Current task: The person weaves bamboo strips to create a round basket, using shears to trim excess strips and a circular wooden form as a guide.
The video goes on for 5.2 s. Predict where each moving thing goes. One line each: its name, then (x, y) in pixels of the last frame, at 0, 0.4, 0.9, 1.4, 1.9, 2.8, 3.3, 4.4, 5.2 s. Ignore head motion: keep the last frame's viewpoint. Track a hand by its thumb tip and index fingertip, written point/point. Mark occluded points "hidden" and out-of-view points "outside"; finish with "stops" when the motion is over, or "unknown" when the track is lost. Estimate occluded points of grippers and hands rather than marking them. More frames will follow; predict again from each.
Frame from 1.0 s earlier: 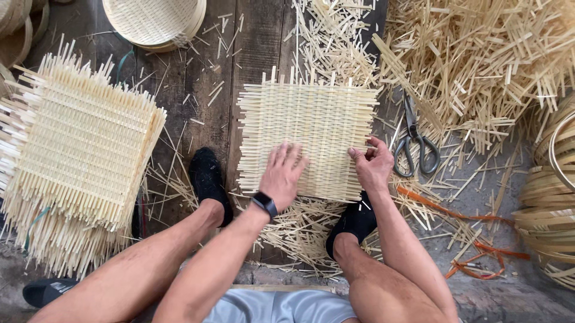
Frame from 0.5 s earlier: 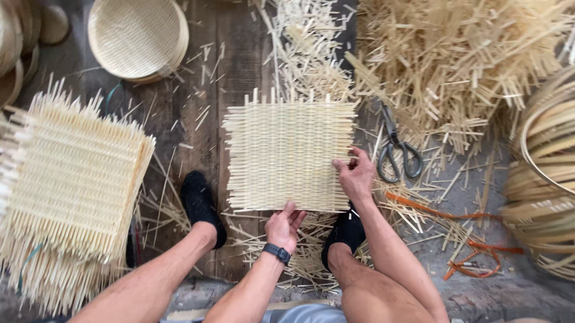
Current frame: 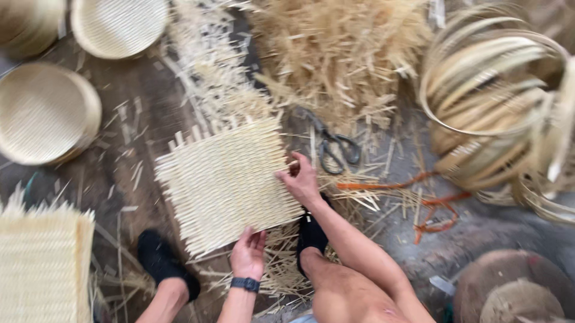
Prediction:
square woven bamboo mat: (230, 186) (241, 181) (258, 176) stops
thin bamboo rim hoop: hidden outside outside (328, 318) outside (282, 237) (290, 251) (279, 206) (282, 209)
left hand: (247, 229)/(249, 229) (271, 229)/(275, 231) (314, 225)/(313, 222) (256, 174)/(274, 166) (230, 171)/(247, 217) (161, 136)/(173, 161) (182, 153)/(187, 175) (221, 178)/(215, 173) (226, 176)/(220, 173)
right hand: (280, 170)/(295, 152) outside outside (328, 258)/(324, 239) (258, 228)/(261, 224) (352, 97)/(355, 131) (336, 109)/(355, 142) (304, 148)/(309, 140) (311, 154)/(316, 146)

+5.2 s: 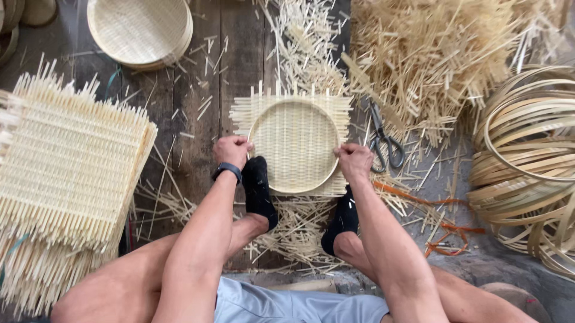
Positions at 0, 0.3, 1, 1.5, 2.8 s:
square woven bamboo mat: (292, 144) (292, 144) (315, 136) (314, 141) (308, 140)
thin bamboo rim hoop: (293, 193) (294, 190) (314, 144) (317, 142) (309, 138)
left hand: (251, 144)/(246, 139) (258, 143)/(252, 137) (311, 111)/(310, 96) (313, 100)/(315, 94) (314, 95)/(309, 102)
right hand: (337, 151)/(343, 146) (344, 150)/(349, 148) (297, 189)/(304, 152) (295, 173)/(292, 160) (342, 102)/(343, 122)

